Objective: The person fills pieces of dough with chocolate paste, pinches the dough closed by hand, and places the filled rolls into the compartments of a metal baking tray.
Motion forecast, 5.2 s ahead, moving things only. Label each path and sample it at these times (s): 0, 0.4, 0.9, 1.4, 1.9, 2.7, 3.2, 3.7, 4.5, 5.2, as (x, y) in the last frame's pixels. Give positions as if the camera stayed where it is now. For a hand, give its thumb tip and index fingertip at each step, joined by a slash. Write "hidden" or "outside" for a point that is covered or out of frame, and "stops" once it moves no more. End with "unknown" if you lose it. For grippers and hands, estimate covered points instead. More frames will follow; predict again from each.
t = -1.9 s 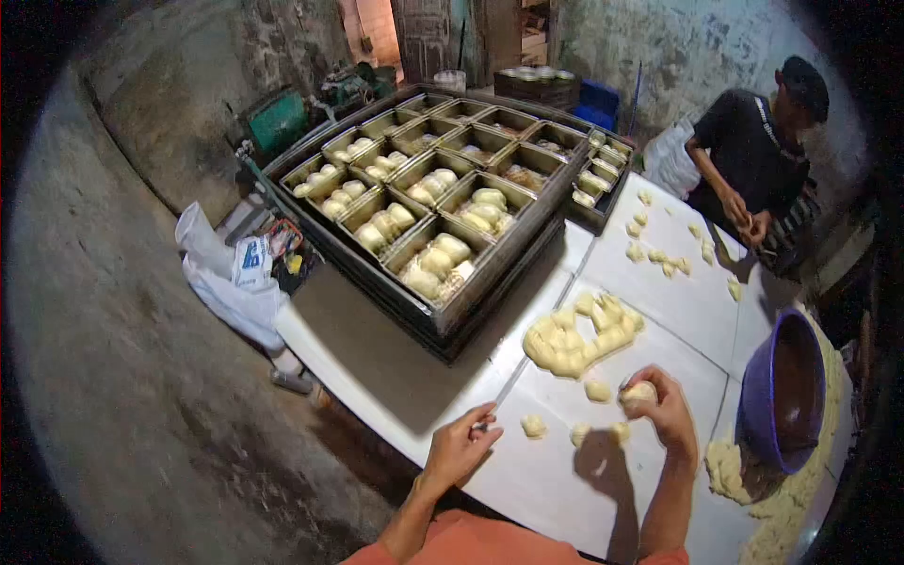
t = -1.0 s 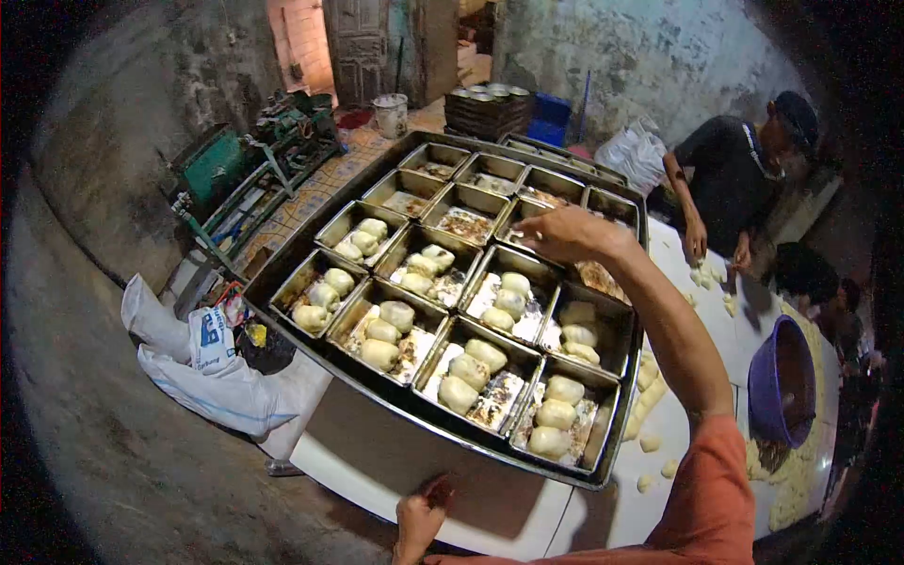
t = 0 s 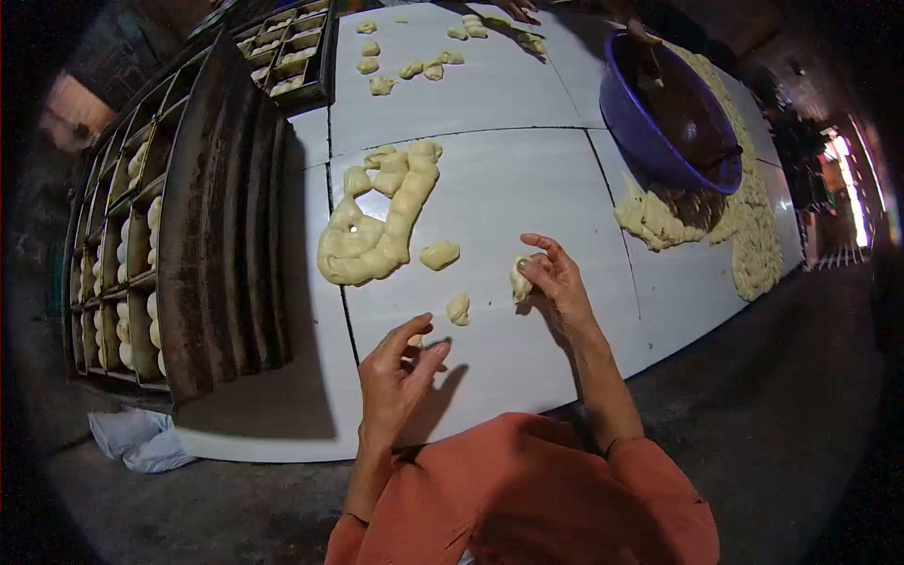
pale dough piece: (521, 280) (564, 287) (607, 278) (706, 172) (678, 152) (577, 249) (550, 270) (538, 292) (537, 307) (537, 320)
pale dough piece: (439, 254) (439, 254) (439, 254) (439, 254) (439, 254) (439, 254) (439, 254) (439, 254) (470, 268) (498, 280)
left hand: (445, 348)/(427, 318) (577, 293)/(568, 281) (641, 269)/(607, 225) (662, 256)/(647, 242) (647, 242)/(633, 234) (576, 251)/(568, 242) (559, 255)/(551, 250) (557, 290)/(559, 283) (512, 338)/(502, 322) (496, 304)/(490, 294)
right hand: (526, 261)/(519, 254) (587, 286)/(580, 275) (622, 282)/(620, 272) (729, 163)/(723, 155) (685, 143)/(679, 145) (586, 273)/(593, 236) (566, 288)/(559, 266) (551, 273)/(555, 271) (447, 272)/(429, 253) (512, 281)/(507, 272)

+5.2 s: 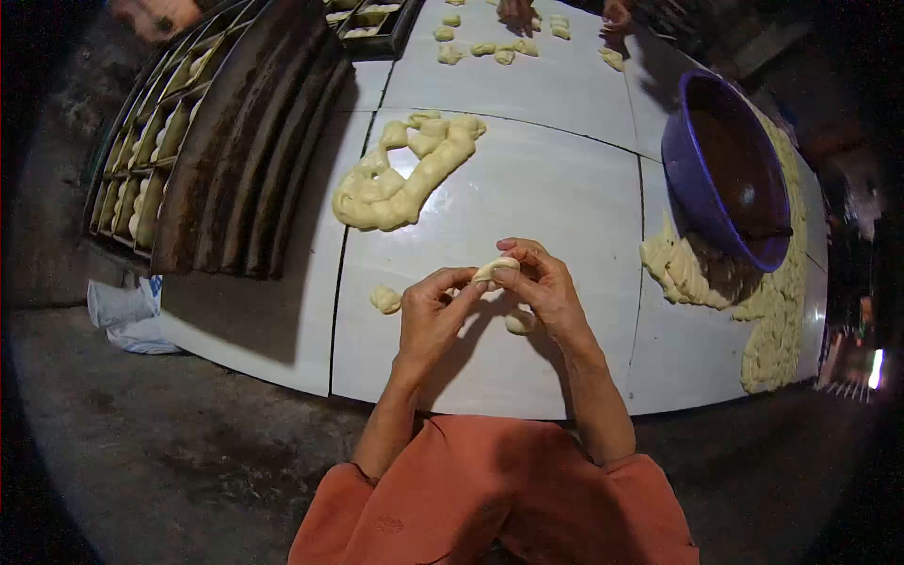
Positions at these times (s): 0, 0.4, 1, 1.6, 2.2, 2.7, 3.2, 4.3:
pale dough piece: (494, 270) (606, 288) (699, 207) (642, 249) (558, 265) (547, 273) (526, 288) (528, 289)
pale dough piece: (446, 285) (446, 285) (446, 285) (446, 285) (446, 285) (446, 285) (446, 285) (406, 286)
left hand: (479, 290)/(479, 278) (650, 316)/(622, 230) (656, 281)/(648, 263) (636, 244)/(641, 246) (568, 253)/(566, 247) (553, 271)/(556, 254) (522, 267)/(533, 266) (351, 316)/(340, 296)
right hand: (500, 270)/(500, 261) (648, 279)/(640, 270) (708, 207)/(703, 205) (684, 236)/(667, 225) (566, 263)/(557, 259) (563, 273)/(574, 260) (545, 305)/(547, 282) (407, 302)/(402, 278)

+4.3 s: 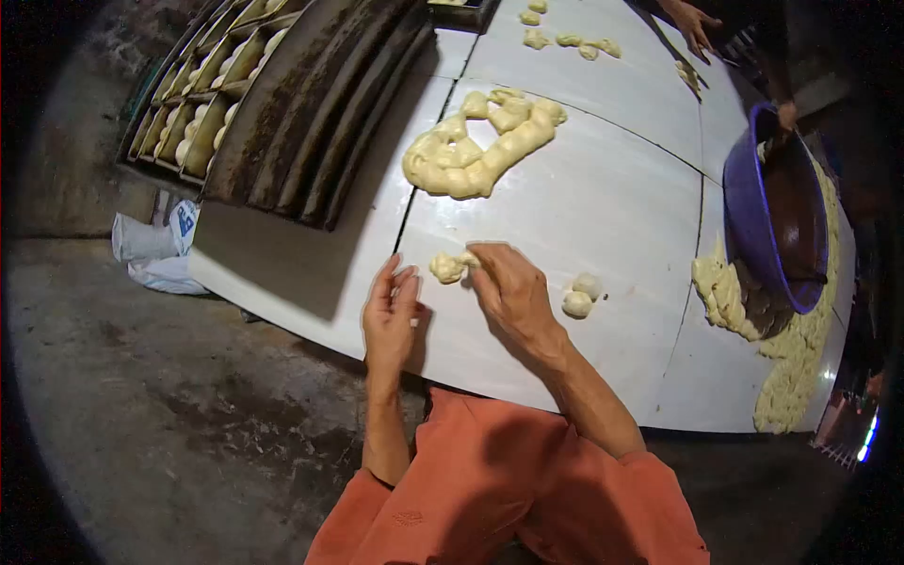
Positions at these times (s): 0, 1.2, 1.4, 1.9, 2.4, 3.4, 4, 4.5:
pale dough piece: (470, 258) (544, 278) (545, 281) (553, 312) (596, 310) (639, 324) (688, 306) (755, 250)
small round dough lump: (446, 268) (527, 281) (523, 282) (513, 284) (480, 285) stops
left hand: (412, 280)/(400, 258) (535, 286)/(534, 268) (531, 284)/(532, 273) (526, 287)/(523, 283) (526, 332)/(505, 249) (645, 381)/(639, 349) (562, 315)/(551, 287) (602, 316)/(582, 284)
right hand: (476, 274)/(474, 249) (551, 281)/(545, 258) (580, 269)/(557, 266) (548, 331)/(543, 322) (611, 317)/(615, 284) (661, 326)/(662, 316) (714, 302)/(713, 291) (767, 253)/(763, 250)

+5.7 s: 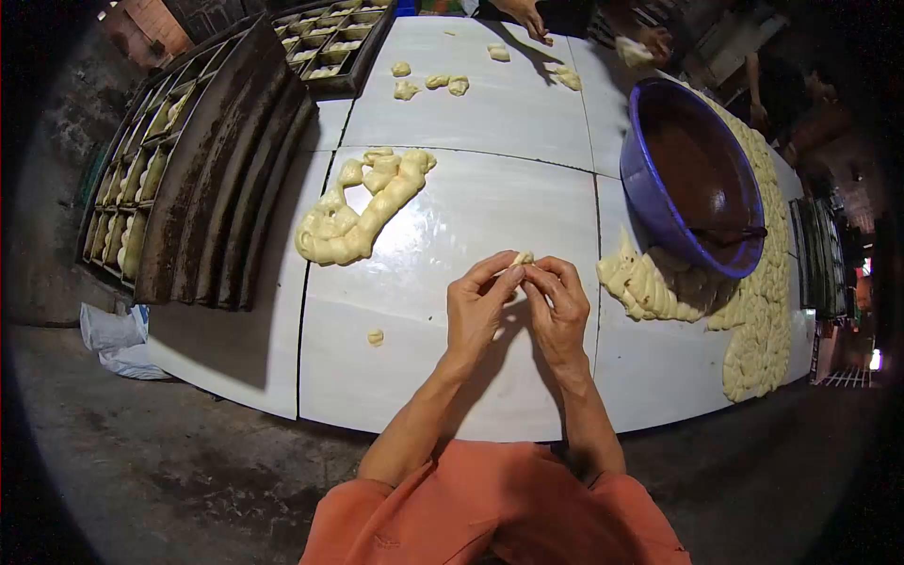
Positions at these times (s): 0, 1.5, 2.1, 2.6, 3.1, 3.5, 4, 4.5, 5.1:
pale dough piece: (470, 337) (470, 337) (472, 335) (419, 317) (98, 151) hidden hidden hidden hidden
pale dough piece: hidden hidden (477, 319) (426, 297) (109, 131) hidden hidden hidden hidden
pale dough piece: (521, 261) (490, 298) (476, 306) (413, 288) (95, 125) hidden hidden hidden hidden
left hand: (518, 267)/(515, 256) (489, 285)/(492, 282) (483, 351)/(452, 309) (426, 327)/(395, 282) (102, 152)/(94, 127) (147, 140)/(156, 129) (143, 138)/(141, 123) (145, 309)/(141, 256) (683, 331)/(689, 316)
right hand: (524, 288)/(527, 266) (496, 293)/(504, 281) (495, 297)/(490, 288) (425, 281)/(420, 281) (90, 123)/(102, 118) (157, 121)/(163, 118) (128, 114)/(136, 102) (620, 325)/(622, 322) (709, 312)/(723, 309)

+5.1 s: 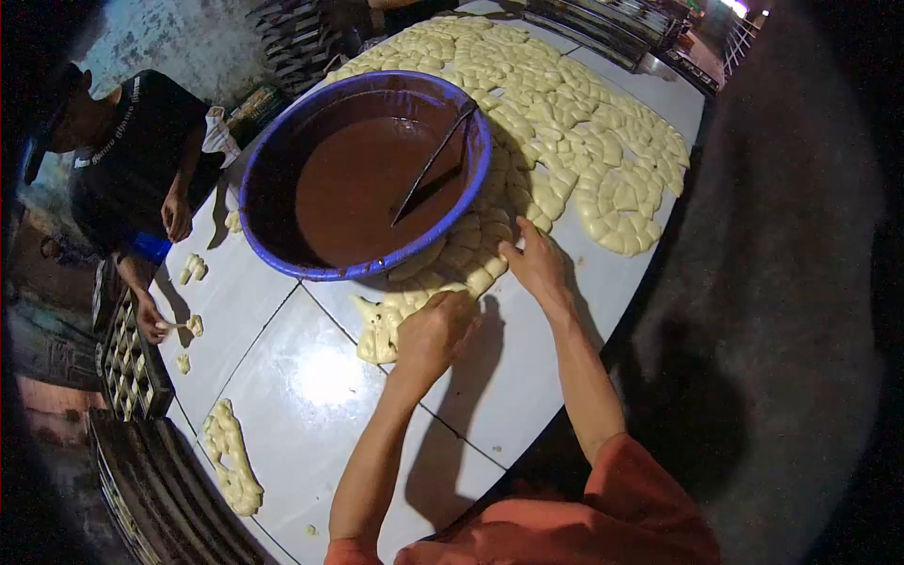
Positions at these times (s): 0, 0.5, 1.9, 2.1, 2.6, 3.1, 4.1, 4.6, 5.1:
strip of dough pieces: hidden (510, 266) (312, 463) (309, 462) (301, 475) stops
pale dough piece: hidden hidden hidden (337, 431) (351, 427) (355, 427) (348, 451) (384, 491) (357, 456)
left hand: (473, 323)/(465, 301) (502, 292)/(497, 289) (332, 463)/(321, 450) (331, 459)/(307, 439) (329, 461)/(323, 456) (346, 445)/(346, 434) (329, 456)/(330, 451) (298, 478)/(299, 467) (319, 537)/(302, 530)
right hand: (506, 245)/(522, 218) (524, 278)/(525, 262) (331, 434)/(328, 413) (331, 442)/(329, 419) (345, 431)/(340, 413) (355, 433)/(353, 406) (350, 449)/(353, 447) (382, 496)/(382, 494) (348, 451)/(344, 439)

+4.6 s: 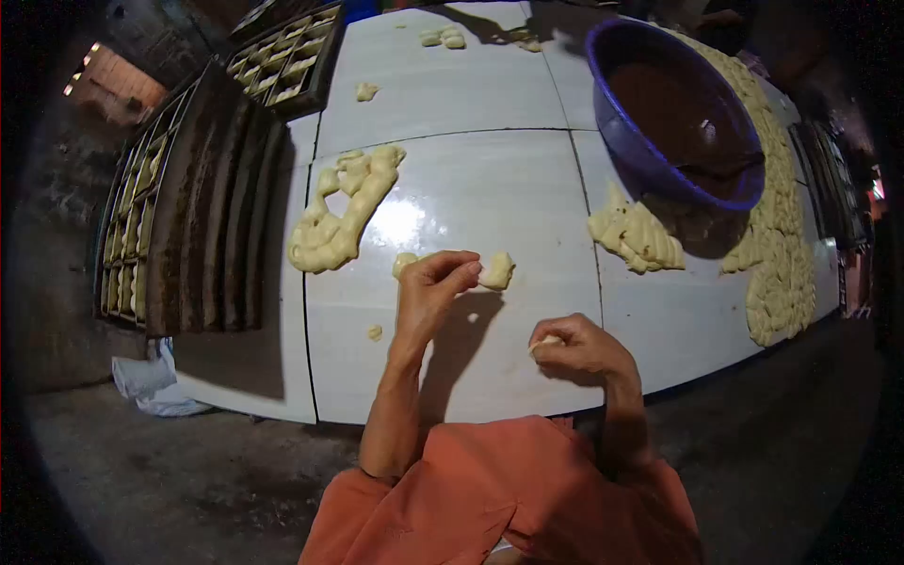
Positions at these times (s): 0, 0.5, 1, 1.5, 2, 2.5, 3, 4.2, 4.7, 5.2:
strip of dough pieces: (410, 267) (410, 267) (410, 267) (410, 267) (410, 267) (410, 267) (410, 267) (410, 267) (429, 266) (437, 265)
pale dough piece: (545, 345) (554, 296) (550, 296) (604, 281) (668, 153) (670, 174) (544, 261) (529, 316) (535, 331) (535, 331)
pale dough piece: (496, 270) (496, 270) (496, 270) (496, 270) (496, 270) (496, 270) (496, 270) (496, 270) (484, 277) (580, 286)
left hand: (478, 270)/(476, 262) (377, 345)/(368, 326) (540, 297)/(543, 292) (630, 294)/(609, 229) (572, 265)/(569, 253) (612, 244)/(613, 237) (520, 263)/(526, 256) (523, 304)/(531, 307) (473, 288)/(471, 272) (552, 301)/(529, 262)
right hand: (540, 349)/(535, 347) (557, 285)/(548, 273) (557, 302)/(551, 277) (628, 277)/(623, 263) (668, 149)/(666, 147) (683, 145)/(678, 146) (533, 287)/(552, 235) (530, 321)/(536, 305) (497, 284)/(486, 263) (597, 268)/(580, 258)

